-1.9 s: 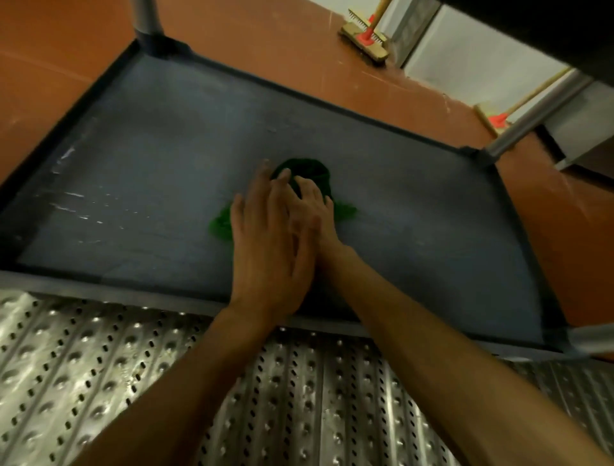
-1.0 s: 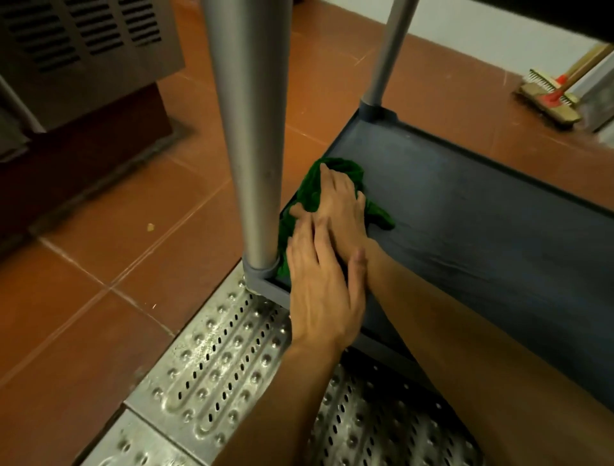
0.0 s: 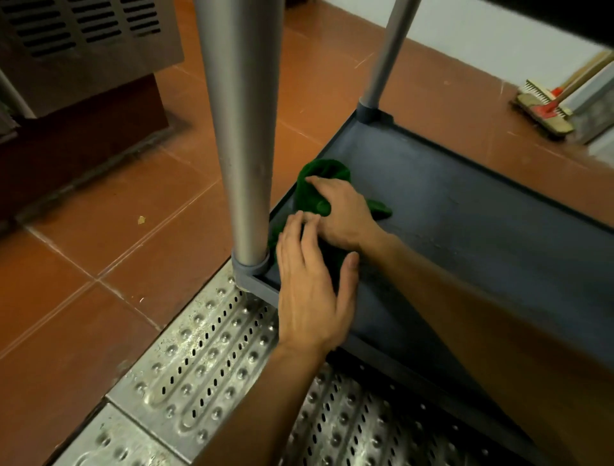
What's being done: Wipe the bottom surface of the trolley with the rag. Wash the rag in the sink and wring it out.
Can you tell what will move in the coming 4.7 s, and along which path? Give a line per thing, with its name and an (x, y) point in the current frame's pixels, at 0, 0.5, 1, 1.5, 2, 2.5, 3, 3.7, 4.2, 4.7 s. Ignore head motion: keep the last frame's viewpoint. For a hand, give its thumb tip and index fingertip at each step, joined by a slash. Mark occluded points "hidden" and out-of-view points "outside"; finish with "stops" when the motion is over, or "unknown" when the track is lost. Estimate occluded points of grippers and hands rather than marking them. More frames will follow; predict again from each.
green rag: (321, 200) (335, 265) (390, 310) (369, 327) hidden hidden hidden hidden hidden hidden
left hand: (349, 248)/(314, 217) (332, 244)/(302, 214) (367, 257)/(349, 240) (366, 275)/(361, 272) unknown
right hand: (302, 212)/(309, 177) (319, 257)/(317, 271) (369, 352)/(368, 280) (355, 363)/(362, 305) unknown

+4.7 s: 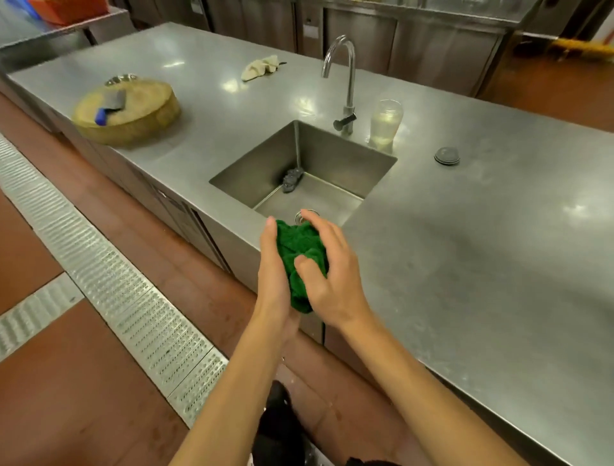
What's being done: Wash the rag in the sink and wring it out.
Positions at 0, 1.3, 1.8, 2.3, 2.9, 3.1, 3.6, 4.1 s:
green rag: (299, 259) (298, 109) (300, 121) (297, 114) (299, 113) (303, 116) (293, 122) (306, 114)
left hand: (280, 222)/(314, 237) (298, 100)/(299, 104) (292, 110)/(307, 118) (287, 95)/(306, 110) (293, 97)/(290, 103) (297, 95)/(295, 98) (287, 104)/(284, 111) (300, 106)/(300, 110)
right hand: (298, 255)/(302, 214) (303, 98)/(300, 108) (292, 100)/(319, 100) (289, 104)/(301, 94) (299, 91)/(298, 113) (303, 100)/(297, 116) (289, 97)/(296, 116) (304, 133)/(317, 83)

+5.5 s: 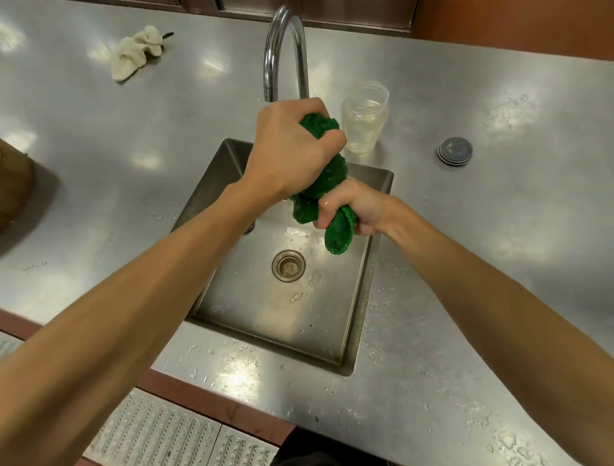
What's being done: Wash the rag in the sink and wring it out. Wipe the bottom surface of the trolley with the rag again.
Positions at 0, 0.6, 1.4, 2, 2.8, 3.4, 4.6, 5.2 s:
green rag: (324, 181) (319, 188) (330, 214) outside hidden hidden hidden hidden
left hand: (332, 130)/(326, 139) (333, 137)/(323, 144) (303, 182)/(296, 172) outside unknown
right hand: (316, 228)/(304, 207) (303, 234)/(309, 223) (348, 228)/(371, 199) outside unknown

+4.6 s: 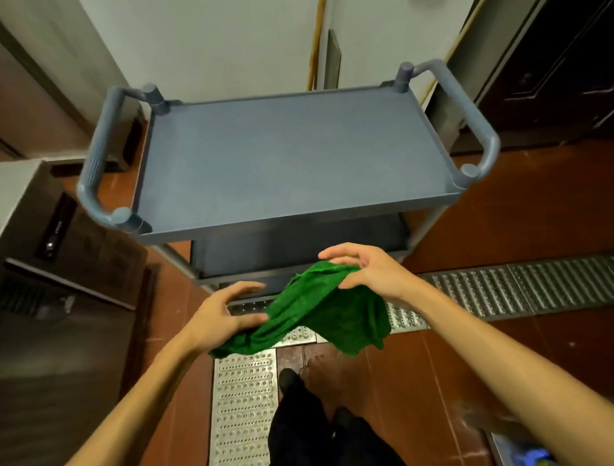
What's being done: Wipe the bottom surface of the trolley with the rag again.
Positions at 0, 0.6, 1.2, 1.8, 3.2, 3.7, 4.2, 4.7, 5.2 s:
green rag: (317, 307) (291, 303) (295, 291) (299, 277) (282, 251) (251, 267) (247, 276) (264, 277) (316, 264)
left hand: (267, 322)/(268, 297) (266, 302)/(261, 306) (271, 290)/(261, 291) (278, 284)/(277, 282) (265, 281)/(251, 273) (236, 281)/(233, 278) (232, 283)/(225, 279) (256, 273)/(250, 270) (269, 275)/(263, 272)
right hand: (343, 289)/(321, 260) (297, 294)/(302, 290) (320, 285)/(323, 274) (312, 271)/(317, 264) (265, 250)/(275, 238) (226, 268)/(225, 256) (234, 292)/(224, 287) (261, 285)/(254, 274) (320, 267)/(318, 254)

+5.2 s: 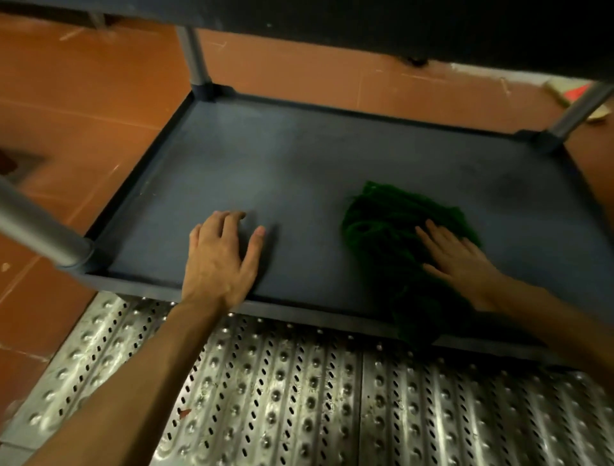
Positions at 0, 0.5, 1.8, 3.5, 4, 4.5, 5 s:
green rag: (408, 252) (468, 267) (413, 170) hidden (187, 230) (278, 256) (400, 263)
left hand: (260, 228)/(244, 218) (329, 217)/(315, 207) (252, 193)/(246, 187) (122, 223)/(97, 192) (112, 216)/(101, 198) (177, 215)/(167, 197) (283, 242)/(260, 216)
right hand: (420, 264)/(424, 225) (513, 253)/(529, 242) (381, 138)/(407, 132) unknown

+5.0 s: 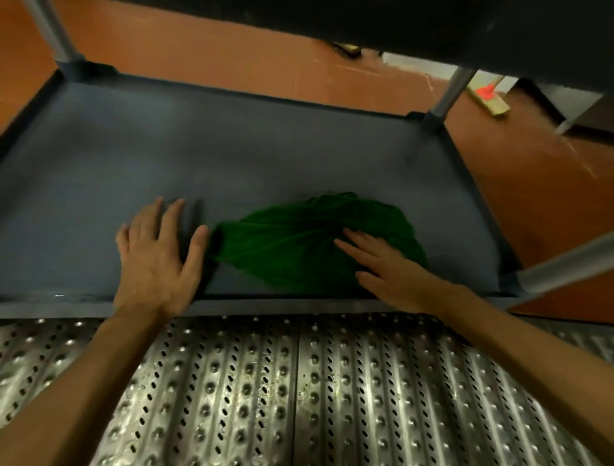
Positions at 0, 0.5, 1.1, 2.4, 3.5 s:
green rag: (326, 245) (437, 240) (429, 200) (314, 224) (411, 231)
left hand: (201, 230)/(178, 205) (235, 236)/(213, 213) (370, 278)/(357, 234) (323, 227)/(299, 204) (274, 251)/(253, 208)
right hand: (357, 271)/(340, 236) (437, 253)/(450, 231) (421, 196)/(429, 182) (305, 258)/(291, 226) (402, 291)/(400, 259)

